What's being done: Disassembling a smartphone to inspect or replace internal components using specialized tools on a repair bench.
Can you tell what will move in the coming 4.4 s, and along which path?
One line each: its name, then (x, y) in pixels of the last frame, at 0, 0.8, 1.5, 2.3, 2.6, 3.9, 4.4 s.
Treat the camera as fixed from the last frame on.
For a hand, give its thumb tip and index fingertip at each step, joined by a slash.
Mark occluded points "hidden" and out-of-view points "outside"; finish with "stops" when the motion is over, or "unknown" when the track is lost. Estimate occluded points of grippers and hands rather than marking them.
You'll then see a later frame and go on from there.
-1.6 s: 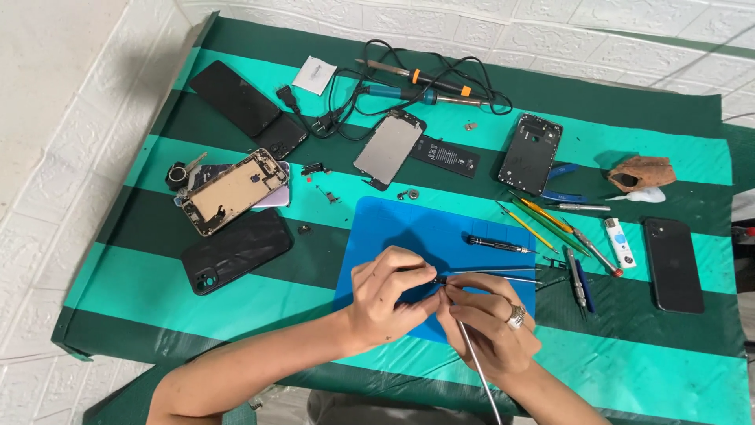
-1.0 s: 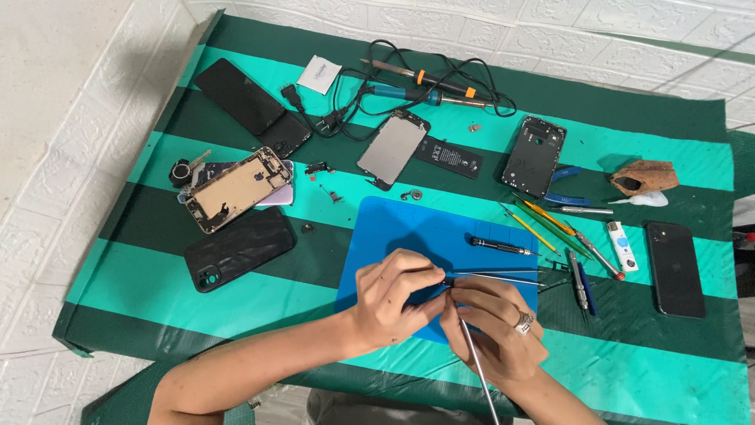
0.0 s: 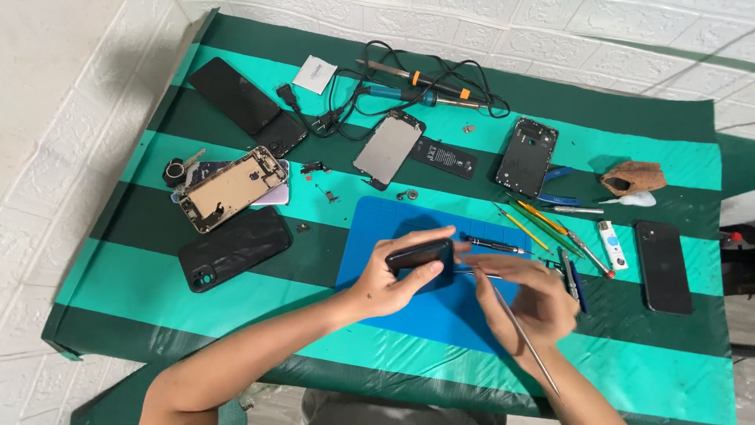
dark glossy smartphone: (420, 257) (435, 283) (438, 285) (438, 289) (441, 292) (435, 285) (434, 285)
long thin metal pry tool: (519, 331) (515, 355) (519, 357) (521, 361) (527, 371) hidden (523, 359)
left hand: (441, 268)/(453, 234) (460, 301)/(477, 264) (458, 302)/(476, 262) (459, 308)/(471, 262) stops
right hand: (472, 277)/(495, 270) (464, 305)/(481, 301) (466, 309)/(476, 294) (466, 314)/(464, 306) (469, 319)/(466, 311) (457, 308)/(460, 300) (454, 316)/(453, 306)

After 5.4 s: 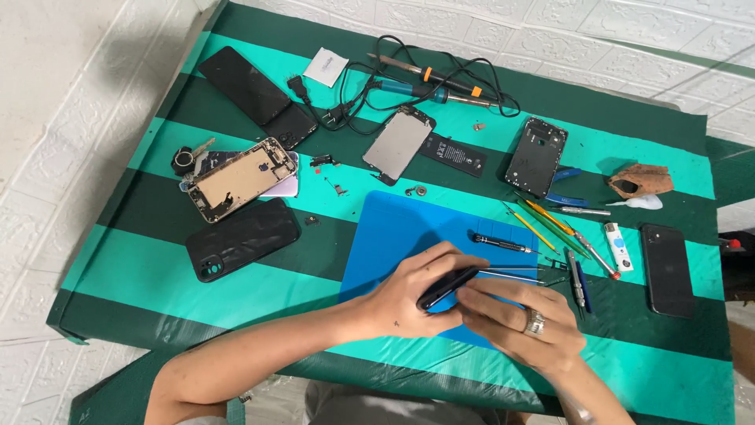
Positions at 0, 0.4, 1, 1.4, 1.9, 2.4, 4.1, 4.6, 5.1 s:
dark glossy smartphone: (447, 287) (430, 261) (424, 251) (401, 226) (402, 217) (407, 220) (424, 238) (426, 261) (430, 266)
long thin metal pry tool: (537, 367) (562, 292) (524, 313) (576, 245) (523, 244) hidden (662, 301) (538, 245) (550, 276)
left hand: (466, 308)/(487, 261) (455, 271)/(458, 248) (444, 257)/(452, 239) (424, 226)/(426, 212) (422, 218)/(423, 204) (428, 222)/(429, 207) (442, 244)/(449, 225) (448, 265)/(464, 242) (456, 266)/(469, 248)
right hand: (462, 327)/(463, 322) (486, 265)/(511, 250) (485, 310)/(506, 305) (525, 271)/(526, 268) (543, 259)/(541, 252) (533, 257)/(537, 251) (675, 297)/(656, 349) (478, 265)/(498, 246) (471, 265)/(493, 275)

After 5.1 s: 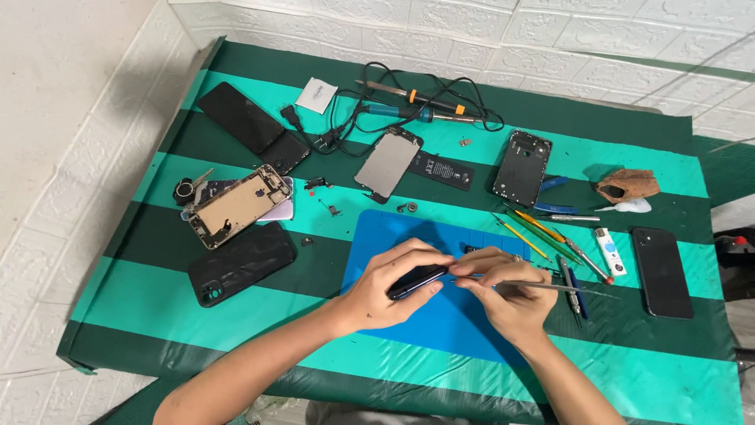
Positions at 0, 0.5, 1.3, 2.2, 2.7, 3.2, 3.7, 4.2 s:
long thin metal pry tool: (533, 284) (534, 297) (523, 337) (516, 350) (528, 306) (540, 300) (504, 330) (498, 346)
left hand: (441, 279)/(452, 262) (439, 272)/(453, 260) (442, 287)/(455, 263) (447, 287)/(457, 266) (456, 293)/(462, 265) (453, 290)/(460, 260) (451, 296)/(461, 254) (447, 294)/(461, 252)
right hand: (458, 278)/(479, 287) (452, 278)/(475, 293) (447, 311)/(456, 311) (441, 294)/(442, 309) (450, 286)/(457, 301) (457, 283)/(459, 295) (459, 295)/(449, 298) (453, 281)/(439, 290)

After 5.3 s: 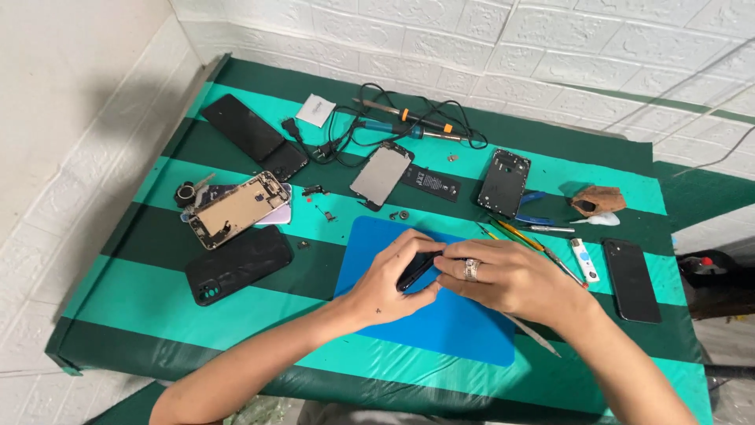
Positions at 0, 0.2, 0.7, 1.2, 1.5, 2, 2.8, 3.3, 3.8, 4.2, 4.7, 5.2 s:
dark glossy smartphone: (418, 270) (415, 269) (399, 253) (387, 234) (403, 236) (395, 246) (393, 253) (404, 260) (403, 254) (402, 257) (402, 268) (402, 270)
long thin metal pry tool: (507, 316) (510, 279) (515, 222) (513, 212) (514, 222) (496, 208) (473, 240) (476, 315) (468, 311) (467, 312) (468, 307) (480, 312)
left hand: (436, 280)/(446, 247) (435, 281)/(445, 249) (415, 253)/(423, 229) (395, 255)/(393, 234) (392, 256)/(385, 222) (412, 259)/(399, 214) (404, 276)/(392, 216) (434, 295)/(408, 232) (428, 281)/(400, 237) (430, 276)/(407, 244) (358, 251)/(430, 253) (356, 245)/(430, 261)
right hand: (445, 269)/(449, 274) (457, 256)/(445, 275) (495, 261)/(492, 246) (503, 254)/(507, 226) (531, 256)/(539, 216) (499, 250)/(494, 232) (455, 278)/(458, 273) (432, 296)/(450, 299) (435, 280)/(448, 293) (435, 278)/(445, 294) (433, 274)/(447, 291) (439, 280)/(454, 293)

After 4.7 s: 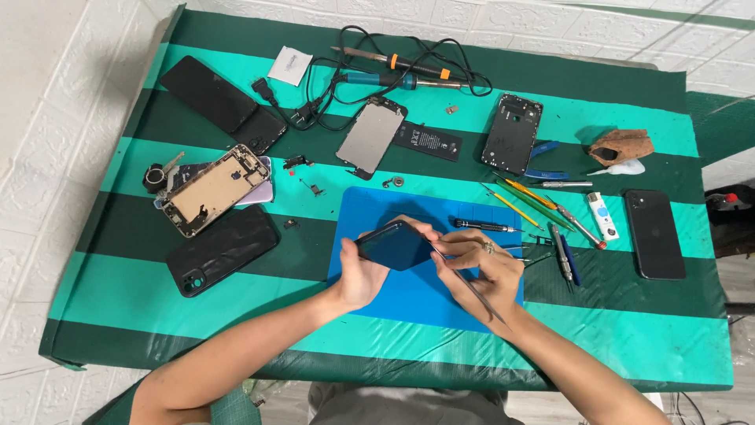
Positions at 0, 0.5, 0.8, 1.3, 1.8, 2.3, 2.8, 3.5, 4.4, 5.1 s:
long thin metal pry tool: (470, 287) (483, 290) (488, 291) (476, 304) (500, 280) (491, 294) (489, 306) (469, 317) (472, 313) (461, 340)
left hand: (345, 231)/(427, 225) (340, 227)/(426, 235) (343, 218)/(406, 233) (337, 216)/(397, 224) (346, 199)/(368, 189) (423, 260)/(383, 209) (421, 265)/(383, 192) (408, 265)/(378, 179) (411, 259)/(382, 183) (406, 260)/(378, 196)
right hand: (429, 252)/(445, 270) (437, 257)/(453, 271) (439, 263)/(453, 274) (431, 273)/(441, 290) (433, 265)/(437, 272) (421, 273)/(431, 278) (431, 271)/(436, 283) (415, 297)/(418, 290) (422, 288)/(423, 284) (410, 298)/(417, 290)

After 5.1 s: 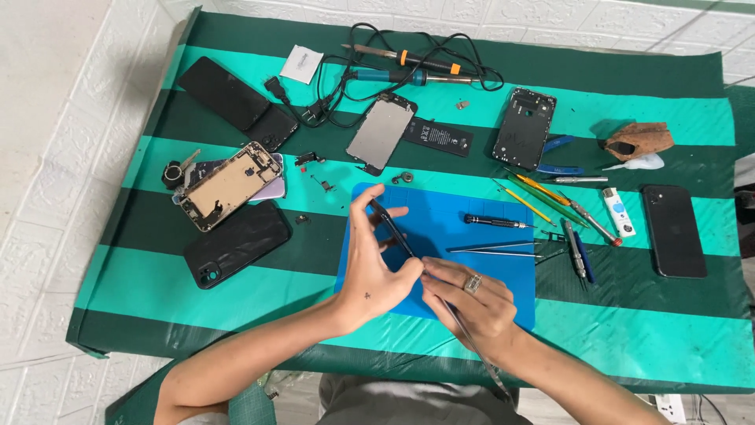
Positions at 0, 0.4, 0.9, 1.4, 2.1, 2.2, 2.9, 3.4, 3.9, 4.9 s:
dark glossy smartphone: (394, 233) (396, 234) (388, 229) (387, 231) (391, 236) (391, 237) (399, 223) (407, 230) (402, 236) (403, 248)
long thin metal pry tool: (467, 334) (470, 325) (459, 314) (457, 324) (448, 333) (444, 333) (500, 292) (483, 309) (479, 315) (465, 328)
left hand: (414, 254)/(385, 190) (410, 252)/(384, 191) (404, 248)/(366, 191) (404, 254)/(365, 195) (404, 252)/(373, 201) (402, 254)/(373, 201) (417, 242)/(367, 182) (424, 243)/(374, 204) (432, 251)/(381, 224) (431, 252)/(389, 240)
right hand: (417, 292)/(424, 284) (424, 288)/(426, 285) (417, 269)/(414, 278) (417, 266)/(415, 282) (407, 285)/(414, 279) (404, 289)/(413, 284) (444, 250)/(453, 252) (440, 254)/(436, 267) (438, 254)/(435, 271) (430, 275)/(432, 268)

